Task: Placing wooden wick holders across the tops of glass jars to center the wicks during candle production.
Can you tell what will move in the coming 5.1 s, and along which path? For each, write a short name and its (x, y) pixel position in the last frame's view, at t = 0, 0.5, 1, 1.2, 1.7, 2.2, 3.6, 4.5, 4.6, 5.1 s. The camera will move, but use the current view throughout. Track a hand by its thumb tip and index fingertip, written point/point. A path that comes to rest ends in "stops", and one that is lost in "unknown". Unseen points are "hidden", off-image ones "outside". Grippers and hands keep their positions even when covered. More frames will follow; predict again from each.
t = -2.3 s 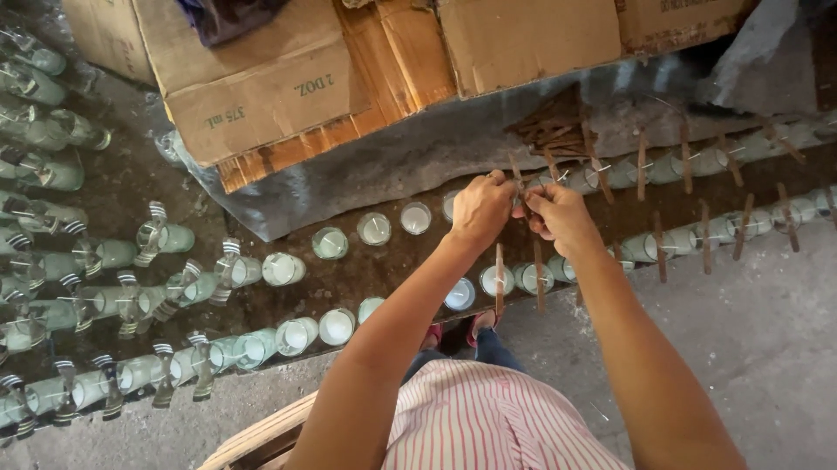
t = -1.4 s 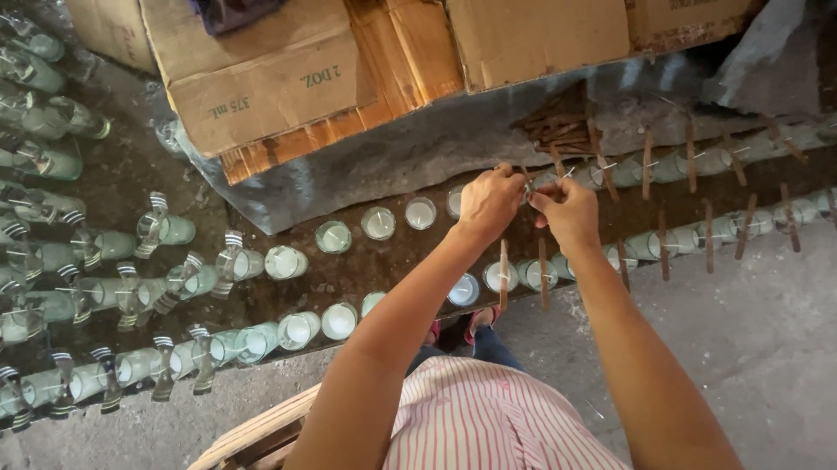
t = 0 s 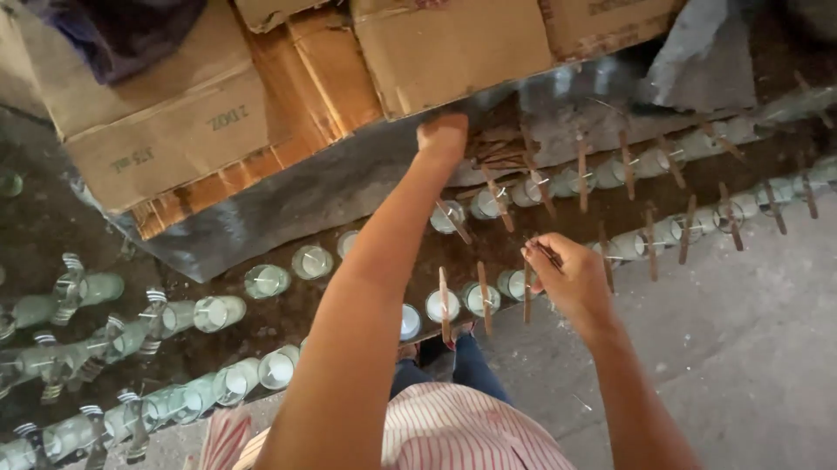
wooden wick holder stick: hidden (465, 190) (419, 225) (411, 221) (410, 222) (410, 225) (396, 233) stops
wooden wick holder stick: hidden hidden hidden hidden hidden hidden (493, 182) (403, 238) (406, 237) (411, 248)
small thin metal tool: (549, 256) (521, 210) (460, 236) (444, 235) hidden hidden hidden hidden hidden hidden
left hand: (455, 138)/(456, 137) (437, 170)/(445, 169) (401, 232)/(399, 223) (411, 229)/(407, 226) (414, 220)/(411, 224) (410, 226)/(411, 217) (465, 172)/(468, 163) (394, 274)/(395, 259) (397, 277)/(397, 262) (389, 277)/(395, 269)
right hand: (534, 255)/(526, 250) (517, 212)/(506, 200) (445, 239)/(439, 240) (432, 238)/(427, 241) (430, 237)/(428, 235) (424, 239)/(422, 239) (522, 224)/(509, 224) (411, 267)/(398, 275) (416, 265)/(405, 273) (403, 260)/(402, 288)

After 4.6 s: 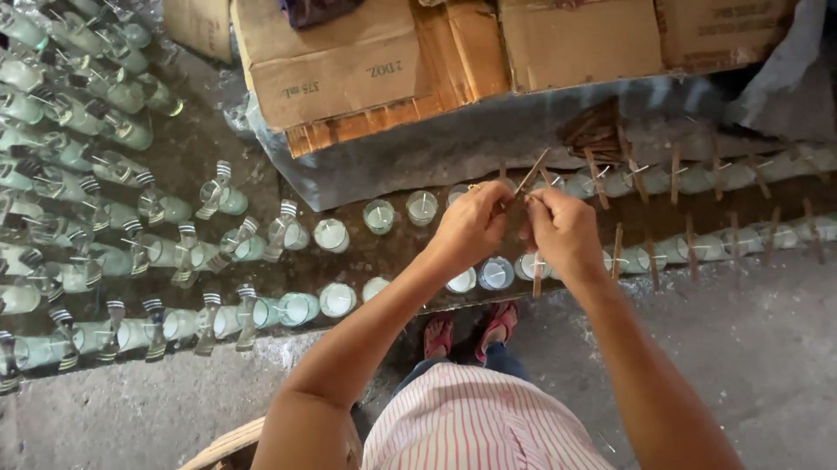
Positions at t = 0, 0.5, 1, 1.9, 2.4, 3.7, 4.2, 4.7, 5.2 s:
wooden wick holder stick: (528, 176) (524, 192) (503, 191) (477, 200) (476, 187) (457, 197) stops
wooden wick holder stick: hidden hidden hidden hidden hidden hidden hidden (641, 121) (567, 160)
small thin metal tool: hidden hidden hidden (500, 217) (497, 211) (506, 223) (636, 258) (570, 243) (511, 229)
left hand: (505, 217)/(510, 202) (491, 223)/(499, 215) (460, 205)/(466, 201) (459, 216)/(460, 214) (472, 202)/(468, 207) (464, 208)/(459, 198) (599, 144)/(603, 138) (601, 122)/(601, 131) (540, 170)/(537, 169)
right hand: (534, 201)/(519, 209) (515, 201)/(511, 226) (518, 198)/(504, 205) (487, 220)/(484, 224) (485, 212)/(481, 215) (498, 225)/(488, 231) (621, 249)/(595, 251) (662, 247)/(639, 244) (584, 173)/(575, 161)

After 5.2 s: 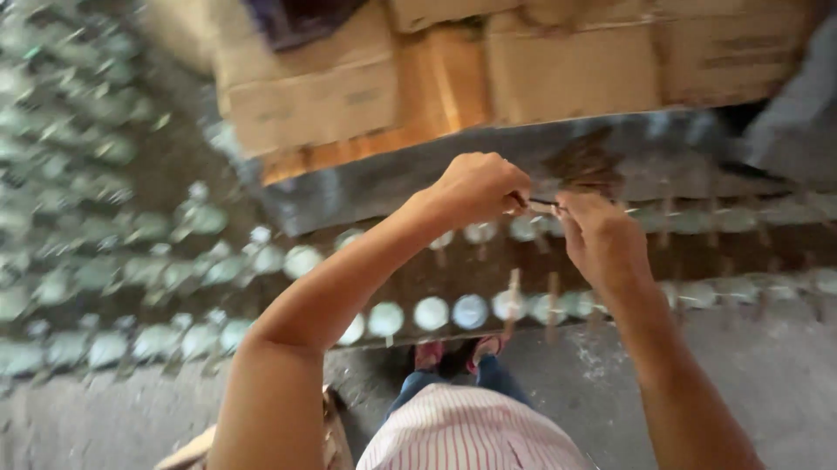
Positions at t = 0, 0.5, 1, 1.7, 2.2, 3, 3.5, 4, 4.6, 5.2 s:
wooden wick holder stick: (541, 204) (409, 224) (401, 221) (390, 240) stops
wooden wick holder stick: hidden hidden hidden hidden hidden (577, 144) (438, 224) (411, 249) (358, 252) (355, 231)
small thin metal tool: (488, 265) (435, 247) (429, 242) (506, 283) (574, 318) (626, 236) (472, 260) hidden hidden (386, 247)
left hand: (519, 207)/(515, 205) (386, 224)/(383, 229) (374, 239)/(373, 240) (392, 212)/(391, 211) (544, 164)/(554, 168) (572, 182)/(567, 172) (442, 258)/(445, 262) (399, 277)/(397, 276) (337, 255)/(338, 253) (373, 236)/(368, 230)
right hand: (564, 214)/(556, 200) (420, 247)/(413, 251) (416, 242)/(410, 247) (415, 256)/(414, 258) (553, 314)/(533, 304) (618, 242)/(608, 227) (456, 254)/(453, 250) (416, 266)/(423, 272) (377, 263)/(369, 254) (377, 251)/(370, 253)

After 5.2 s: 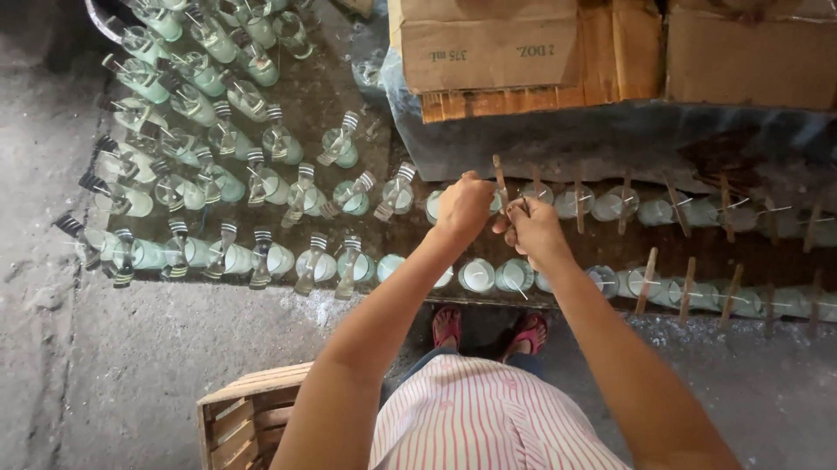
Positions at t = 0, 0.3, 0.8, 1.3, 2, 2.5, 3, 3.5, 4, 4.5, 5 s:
wooden wick holder stick: (501, 184) (498, 185) (496, 198) (491, 201) (484, 206) stops
wooden wick holder stick: hidden hidden hidden hidden hidden (705, 190) (481, 213) (435, 205) (437, 204) (442, 199) (441, 214)
small thin metal tool: (523, 206) (519, 206) (552, 222) (597, 243) (783, 303) (763, 216) (511, 229) (467, 219) (469, 219) (471, 220) (463, 228)
left hand: (491, 200)/(486, 193) (494, 201)/(489, 199) (493, 201)/(495, 193) (515, 189)/(522, 175) (652, 159)/(653, 160) (651, 180)/(651, 180) (432, 189)/(430, 185) (404, 218)/(407, 213) (415, 216)/(420, 212) (443, 206)/(439, 208) (440, 210)/(442, 201)
right hand: (512, 209)/(504, 210) (508, 207)/(500, 209) (502, 214)/(496, 215) (586, 242)/(569, 238) (773, 288)/(735, 287) (754, 212)/(748, 186) (496, 229)/(487, 233) (452, 225)/(447, 228) (454, 224)/(447, 228) (455, 221)/(455, 226) (449, 228)/(448, 234)

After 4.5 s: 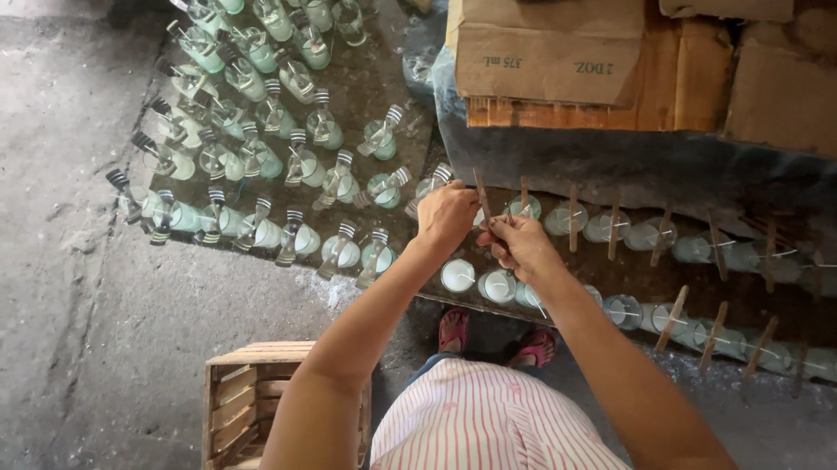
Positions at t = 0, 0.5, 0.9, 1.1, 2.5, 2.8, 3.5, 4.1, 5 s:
wooden wick holder stick: (481, 197) (478, 212) (470, 226) stops
wooden wick holder stick: hidden hidden hidden hidden (782, 335) (653, 330) (630, 316) (626, 322) (626, 322)
small thin metal tool: (506, 222) (496, 229) hidden hidden hidden (654, 364) (631, 349) hidden hidden
left hand: (479, 204)/(474, 206) (476, 208)/(480, 199) (473, 216)/(476, 197) (521, 207)/(519, 178) (721, 289)/(720, 295) (632, 303)/(644, 280) (565, 321)/(582, 295) (722, 246)/(726, 242) (783, 224)/(790, 228)
right hand: (490, 221)/(489, 225) (483, 227)/(480, 232) (498, 234)/(491, 240) (561, 279)/(558, 280) (777, 364)/(757, 344) (638, 354)/(624, 350) (617, 339)/(604, 338) (649, 398)/(628, 388) (754, 401)/(741, 411)

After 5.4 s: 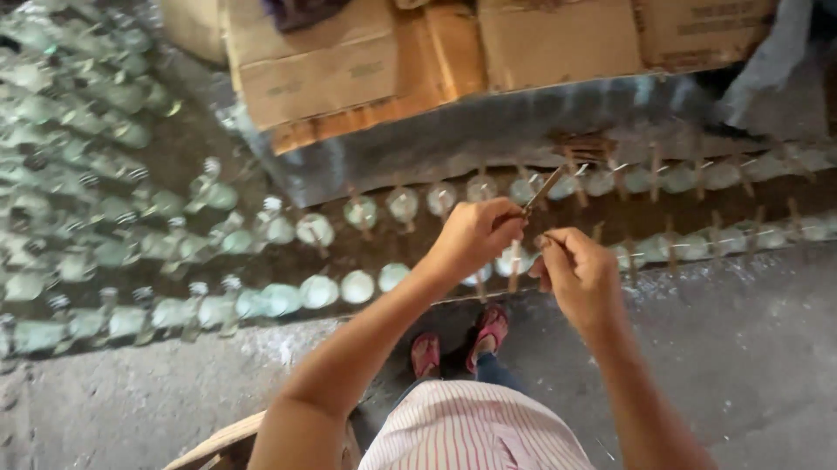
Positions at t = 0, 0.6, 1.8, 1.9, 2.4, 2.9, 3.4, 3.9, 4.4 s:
wooden wick holder stick: (543, 191) (472, 244) (444, 264) (443, 261) (442, 261) (444, 261) (454, 261) (449, 264) (439, 285)
small thin metal tool: (558, 247) hidden (463, 294) (463, 289) (462, 289) (462, 289) hidden hidden hidden
left hand: (522, 228)/(522, 222) (450, 268)/(450, 268) (431, 262)/(430, 222) (425, 265)/(428, 230) (415, 272)/(421, 242) (433, 269)/(434, 265) (450, 272)/(446, 271) (444, 267)/(445, 264) (442, 271)/(447, 253)
right hand: (545, 243)/(534, 247) (473, 272)/(461, 282) (447, 287)/(440, 292) (447, 284)/(439, 288) (445, 282)/(439, 288) (447, 284)/(440, 289) (456, 283)/(449, 291) (451, 282)/(447, 295) (465, 317)/(463, 327)

